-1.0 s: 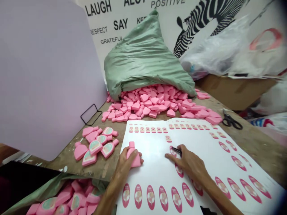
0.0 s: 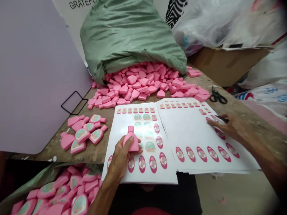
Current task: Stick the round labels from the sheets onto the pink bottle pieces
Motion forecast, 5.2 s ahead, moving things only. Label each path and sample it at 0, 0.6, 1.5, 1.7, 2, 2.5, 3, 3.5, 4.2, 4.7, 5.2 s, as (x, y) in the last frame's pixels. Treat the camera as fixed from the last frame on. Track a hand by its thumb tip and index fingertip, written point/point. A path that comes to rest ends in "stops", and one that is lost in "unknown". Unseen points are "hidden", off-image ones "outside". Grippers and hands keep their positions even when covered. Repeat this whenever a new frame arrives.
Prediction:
pink bottle piece: (131, 140) (144, 150) (144, 150) (143, 149) (141, 149) (141, 151) (139, 151) (105, 147) (97, 143) stops
pink bottle piece: hidden hidden hidden hidden hidden hidden hidden hidden (123, 143) (127, 155) (128, 153)
black tweezers: (222, 119) (160, 143) (160, 144) (160, 145) (172, 141) (159, 150) (158, 141) (143, 106) (136, 123) (148, 142) (149, 144)
white label sheet: (197, 136) (192, 133) stops
round green label: (150, 147) (150, 147) (150, 147) (150, 148) (155, 142) (140, 154) (137, 153) (102, 148) (96, 143) stops
left hand: (134, 138)/(136, 140) (147, 146)/(146, 145) (146, 146)/(147, 144) (146, 145)/(147, 143) (138, 143)/(145, 145) (128, 142)/(145, 143) (143, 153)/(144, 147) (104, 144)/(107, 144) (113, 139)/(115, 134) (131, 149)/(130, 147) (131, 147)/(129, 144)
right hand: (210, 118)/(220, 117) (158, 144)/(158, 143) (156, 144)/(158, 143) (155, 145)/(158, 145) (160, 138)/(165, 140) (147, 148)/(146, 145) (148, 147)/(151, 133) (136, 109)/(139, 106) (131, 130)/(131, 129) (146, 143)/(147, 143) (145, 145)/(147, 146)

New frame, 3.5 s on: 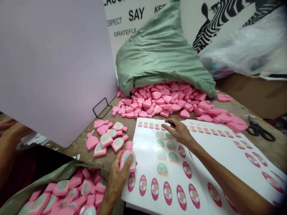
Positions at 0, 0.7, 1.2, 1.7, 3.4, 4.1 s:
pink bottle piece: (128, 158) (119, 152) stops
pink bottle piece: hidden (153, 159) (153, 174) (153, 173) (154, 176) (119, 147)
black tweezers: (170, 124) (170, 142) (175, 165) (176, 167) (175, 177) (170, 112)
round green label: (128, 159) (119, 151) stops
round green label: (162, 170) (162, 170) (162, 170) (162, 170) (154, 178) hidden
left hand: (132, 155)/(131, 156) (145, 153)/(145, 147) (160, 168)/(156, 165) (158, 166)/(153, 161) (161, 180)/(154, 163) (121, 144)/(116, 137)
right hand: (163, 125)/(165, 122) (164, 148)/(162, 146) (172, 166)/(173, 165) (172, 167)/(173, 169) (164, 175)/(162, 167) (163, 113)/(171, 114)

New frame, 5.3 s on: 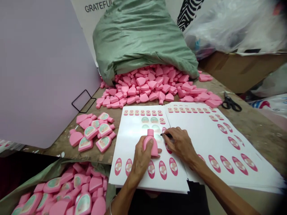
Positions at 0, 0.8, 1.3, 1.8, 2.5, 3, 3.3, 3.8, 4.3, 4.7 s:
pink bottle piece: (150, 144) (149, 142) (146, 142) (147, 141) (142, 146) (142, 144) (144, 144) (142, 142) (143, 141) (141, 142)
black tweezers: (167, 135) (176, 135) (165, 141) (166, 141) (162, 124) (153, 148) (158, 147) (159, 144) (156, 143) (164, 134)
round green label: (157, 137) (159, 138) (148, 144) (149, 144) (144, 148) (144, 146) (146, 146) (146, 146) (146, 143) (143, 144)
left hand: (153, 138)/(154, 139) (143, 135)/(152, 138) (136, 134)/(150, 136) (137, 134)/(149, 136) (143, 143)/(150, 144) (142, 149)/(137, 138) (144, 148)/(139, 139) (141, 141)/(142, 136) (139, 137)/(143, 136) (133, 136)/(139, 135)
right hand: (164, 135)/(165, 135) (164, 133)/(168, 137) (152, 139)/(151, 138) (152, 138)/(151, 138) (151, 126)/(153, 121) (150, 149)/(145, 139) (149, 146)/(149, 142) (149, 142)/(150, 143) (151, 143)/(151, 142) (160, 134)/(162, 126)

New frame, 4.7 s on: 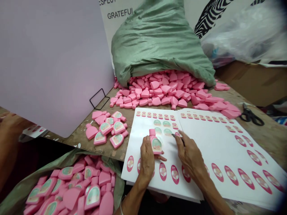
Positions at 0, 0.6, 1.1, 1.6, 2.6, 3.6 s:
pink bottle piece: (155, 143) (158, 146) (159, 149) (157, 147) (157, 145) (164, 158)
round green label: (157, 145) (160, 148) (169, 143) (158, 149) (157, 146) (163, 160)
left hand: (149, 136)/(152, 137) (154, 146)/(153, 138) (151, 140)/(162, 145) (147, 138)/(160, 140) (163, 151)/(163, 142) (176, 176)/(174, 154)
right hand: (175, 138)/(176, 131) (164, 146)/(165, 151) (173, 141)/(174, 145) (163, 148)/(164, 149) (163, 148)/(163, 147) (162, 153)/(161, 140)

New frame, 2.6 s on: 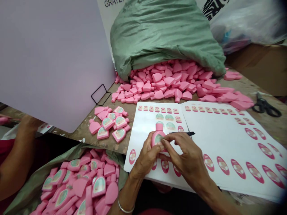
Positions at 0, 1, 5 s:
pink bottle piece: (159, 139) (167, 153) (120, 123)
black tweezers: (187, 134) (187, 134) (178, 136)
round green label: (159, 140) (166, 157) (119, 122)
left hand: (164, 145)/(164, 136) (177, 169)/(176, 148) (83, 150)/(85, 149)
right hand: (165, 141)/(165, 141) (163, 147)/(163, 134) (183, 144)/(178, 135)

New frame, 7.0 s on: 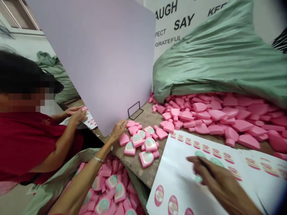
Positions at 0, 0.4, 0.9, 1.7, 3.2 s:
pink bottle piece: (213, 182) (214, 179) (214, 179) (197, 188) (192, 187)
black tweezers: (205, 167) hidden hidden outside (224, 190)
left hand: (127, 122)/(129, 122) (138, 120)/(140, 123) unknown
right hand: (195, 165)/(188, 160) (151, 137)/(150, 132) (142, 181)/(136, 169) outside/(223, 201) (215, 186)/(222, 192)

